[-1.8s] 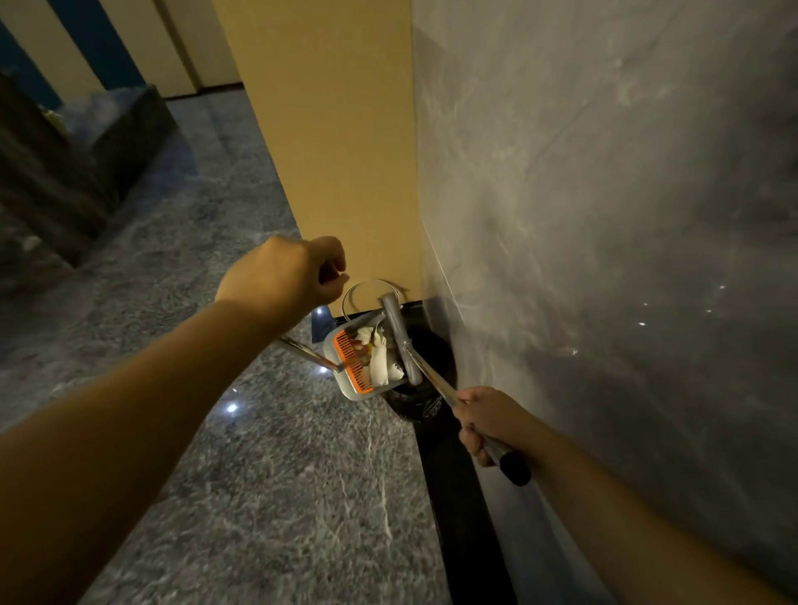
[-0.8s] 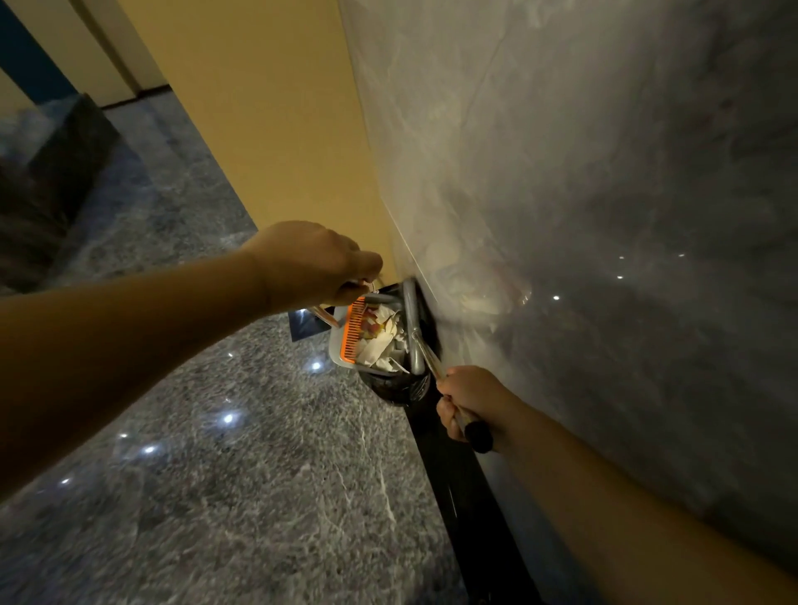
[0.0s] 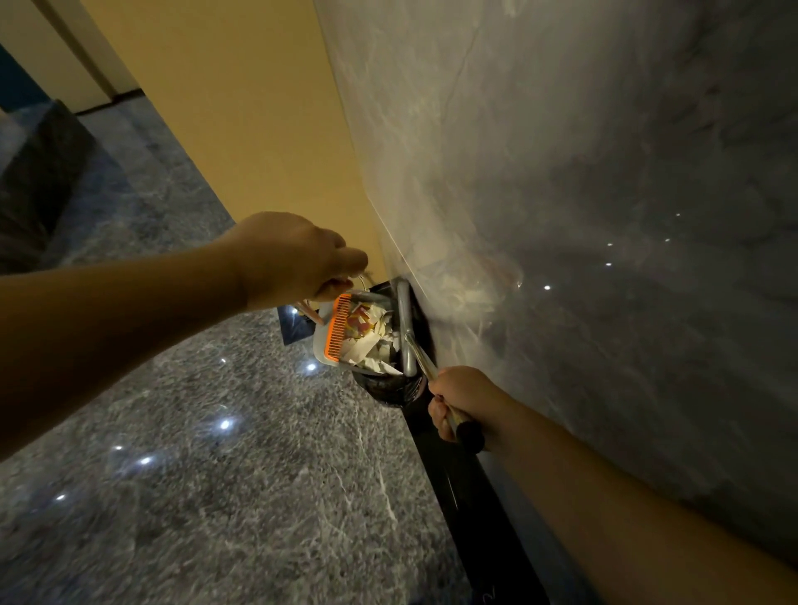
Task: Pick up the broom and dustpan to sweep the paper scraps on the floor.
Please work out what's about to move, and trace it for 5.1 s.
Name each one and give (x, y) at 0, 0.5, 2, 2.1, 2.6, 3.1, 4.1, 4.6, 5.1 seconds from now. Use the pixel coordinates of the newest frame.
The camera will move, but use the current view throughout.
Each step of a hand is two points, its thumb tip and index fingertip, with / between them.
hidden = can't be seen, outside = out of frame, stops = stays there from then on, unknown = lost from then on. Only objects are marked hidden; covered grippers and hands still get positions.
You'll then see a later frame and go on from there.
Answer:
gray dustpan with orange comb: (353, 332) (356, 335) (339, 344) (341, 343) (341, 346) (340, 349) (344, 343) (341, 341) (349, 350)
gray broom with metal handle: (418, 353) (421, 354) (410, 369) (410, 370) (410, 379) stops
pile of paper scraps: (370, 337) (375, 341) (365, 352) (365, 354) (365, 354) (365, 359) (370, 360) (366, 366) (382, 378)
left hand: (355, 284)/(368, 260) (355, 289)/(366, 263) (337, 260)/(341, 238) (337, 262)/(342, 241) (336, 250)/(341, 227) (339, 253)/(346, 229) (351, 263)/(358, 239) (343, 253)/(347, 231) (348, 256)/(353, 233)
right hand: (432, 390)/(431, 387) (431, 382)/(436, 380) (420, 418)/(430, 392) (420, 421)/(417, 407) (410, 426)/(413, 429) (415, 432)/(415, 412) (412, 422)/(412, 402) (412, 424)/(409, 407) (412, 421)/(409, 409)

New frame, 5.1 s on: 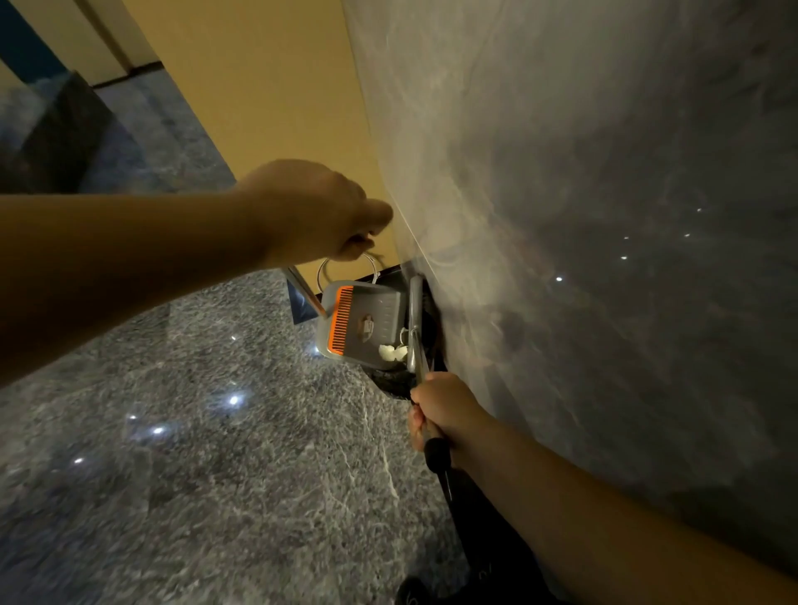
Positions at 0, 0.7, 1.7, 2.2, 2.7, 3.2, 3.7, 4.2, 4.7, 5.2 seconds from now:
gray dustpan with orange comb: (362, 323) (359, 324) (251, 419) outside outside outside outside outside hidden hidden
gray broom with metal handle: (419, 354) (419, 354) (362, 398) (236, 515) outside outside outside outside hidden hidden
left hand: (364, 229)/(370, 206) (359, 232)/(365, 208) (173, 310)/(164, 281) outside outside outside outside unknown
right hand: (420, 397)/(417, 385) (420, 398)/(418, 367) (370, 447)/(366, 417) (275, 553)/(275, 511) outside outside outside outside unknown

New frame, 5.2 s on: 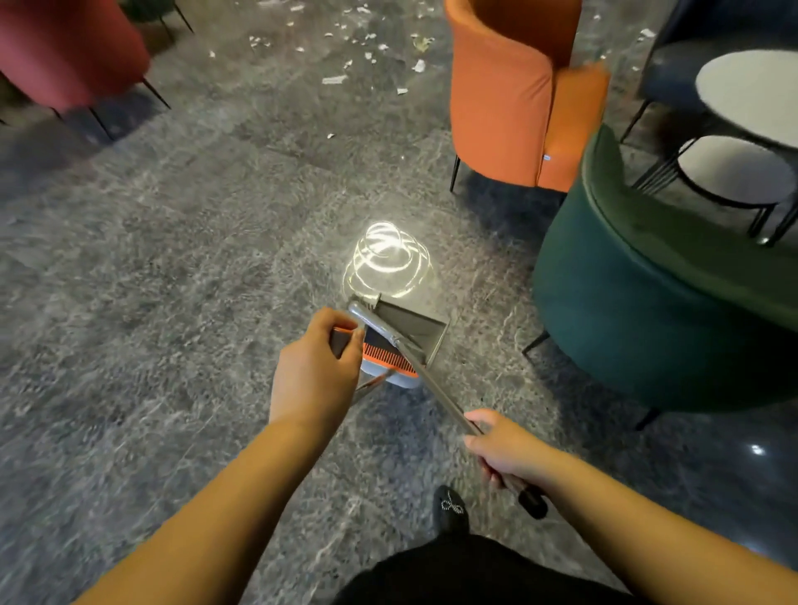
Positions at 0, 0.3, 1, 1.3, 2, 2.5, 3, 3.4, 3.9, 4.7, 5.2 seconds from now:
gray dustpan with orange comb: (399, 343) (379, 250) (334, 90) (344, 56) outside outside outside outside outside outside outside
gray broom with metal handle: (421, 372) (406, 292) (375, 152) (376, 110) (361, 26) outside outside outside outside outside outside
left hand: (358, 329)/(351, 334) (341, 238)/(335, 240) (307, 79)/(303, 79) (322, 43)/(319, 43) outside outside outside outside outside outside outside
right hand: (469, 438)/(460, 422) (446, 337)/(444, 327) (397, 178)/(399, 180) (399, 128)/(400, 132) (375, 38)/(378, 48) (388, 6)/(394, 17) outside outside outside outside outside

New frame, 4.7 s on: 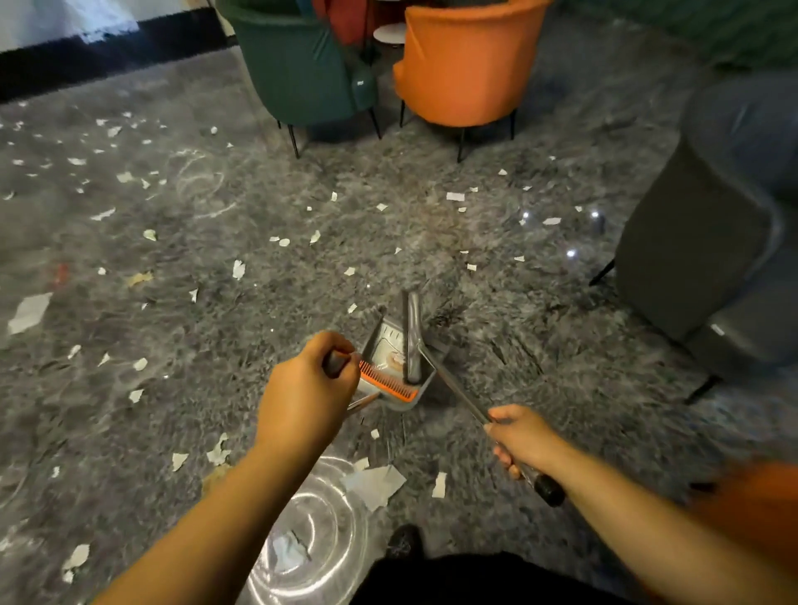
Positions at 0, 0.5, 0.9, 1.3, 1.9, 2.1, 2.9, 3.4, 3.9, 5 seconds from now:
gray dustpan with orange comb: (394, 365) (459, 222) (500, 138) (500, 99) (527, 78) (542, 80) (566, 73) (558, 75) (550, 81) (554, 50)
gray broom with metal handle: (441, 372) (483, 259) (519, 178) (518, 139) (565, 98) (589, 93) (622, 96) (589, 110) (558, 117) (596, 63)
oblong white paper scrap: (551, 221) (551, 221) (551, 221) (551, 221) (551, 221) (551, 221) (551, 221) (548, 221) (502, 229) (500, 197)
left hand: (352, 358)/(348, 355) (422, 211)/(420, 207) (467, 132)/(464, 129) (474, 91)/(472, 86) (507, 67)/(507, 62) (523, 68)/(522, 62) (540, 66)/(544, 55) (544, 63)/(541, 62) (542, 65)/(539, 64) (538, 36)/(536, 32)
right hand: (486, 426)/(484, 414) (514, 300)/(515, 296) (541, 210)/(540, 207) (540, 161)/(538, 170) (576, 118)/(573, 121) (602, 111)/(599, 112) (636, 108)/(637, 106) (612, 120)/(610, 125) (585, 123)/(581, 128) (614, 69)/(616, 76)

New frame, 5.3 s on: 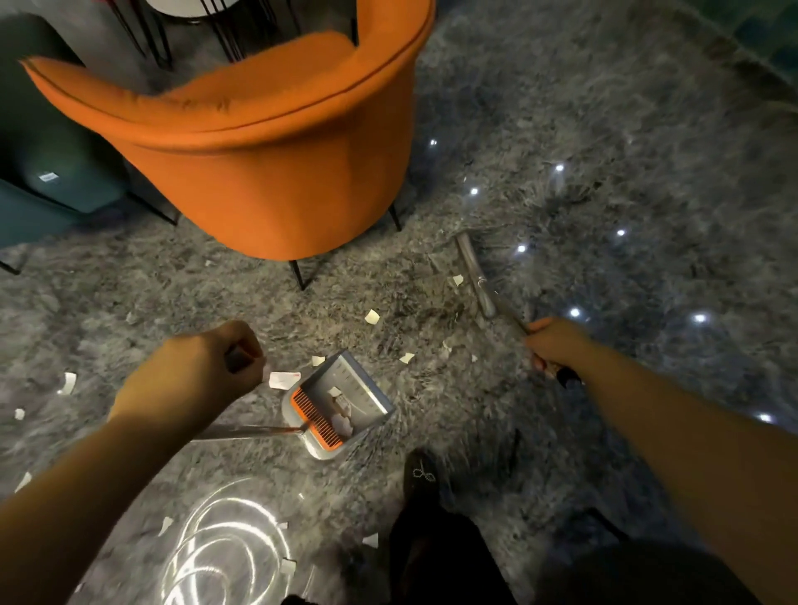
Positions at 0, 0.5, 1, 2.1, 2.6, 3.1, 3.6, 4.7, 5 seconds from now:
gray dustpan with orange comb: (335, 405) (337, 384) (317, 420) (328, 445) (317, 449) (281, 473) (178, 526) outside outside
gray broom with metal handle: (491, 298) (464, 293) (403, 369) (503, 391) (404, 418) (351, 452) (320, 418) (212, 497) (174, 570)
rectangular white paper scrap: (284, 379) (284, 379) (284, 379) (284, 379) (284, 379) hidden hidden (254, 426) hidden
small square paper scrap: (372, 317) (372, 317) hidden (328, 410) (316, 415) hidden hidden hidden hidden
left hand: (261, 367)/(254, 357) (262, 368)/(250, 361) (258, 379)/(251, 380) (266, 386)/(258, 385) (259, 395)/(250, 392) (249, 414)/(238, 409) (55, 495)/(29, 502) outside outside
right hand: (530, 348)/(531, 343) (510, 338)/(514, 346) (453, 434)/(452, 418) (535, 462)/(534, 467) (448, 481)/(450, 477) (416, 501)/(415, 489) (381, 463)/(379, 456) (283, 519)/(282, 510) (249, 579)/(241, 568)

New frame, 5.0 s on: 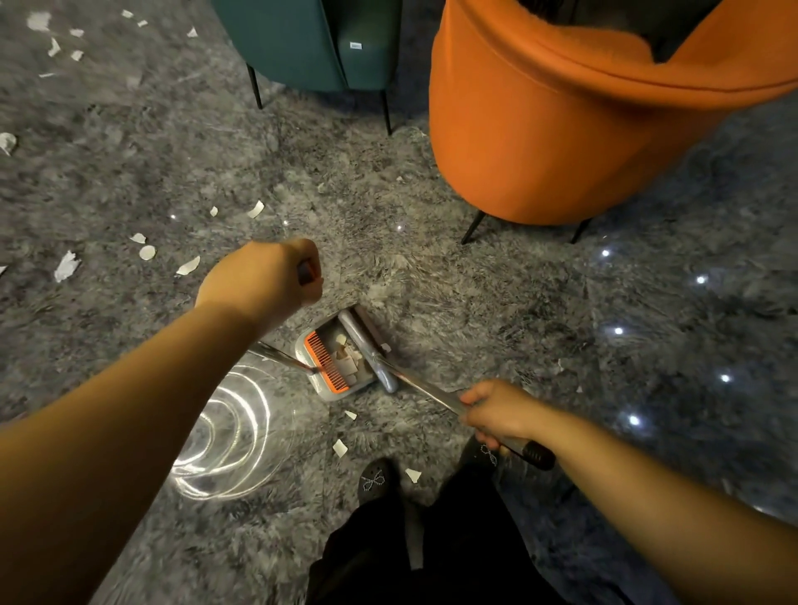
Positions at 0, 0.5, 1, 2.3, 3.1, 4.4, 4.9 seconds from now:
gray dustpan with orange comb: (339, 355) (312, 381) (321, 380) outside outside outside outside
gray broom with metal handle: (405, 375) (409, 366) (402, 355) (333, 541) outside (228, 587) (222, 562)
left hand: (315, 281)/(310, 278) (265, 307)/(259, 303) (290, 305)/(285, 300) (19, 535)/outside (16, 587)/(2, 588) outside outside
right hand: (462, 417)/(456, 405) (466, 421)/(466, 406) (442, 399)/(445, 379) outside outside outside outside

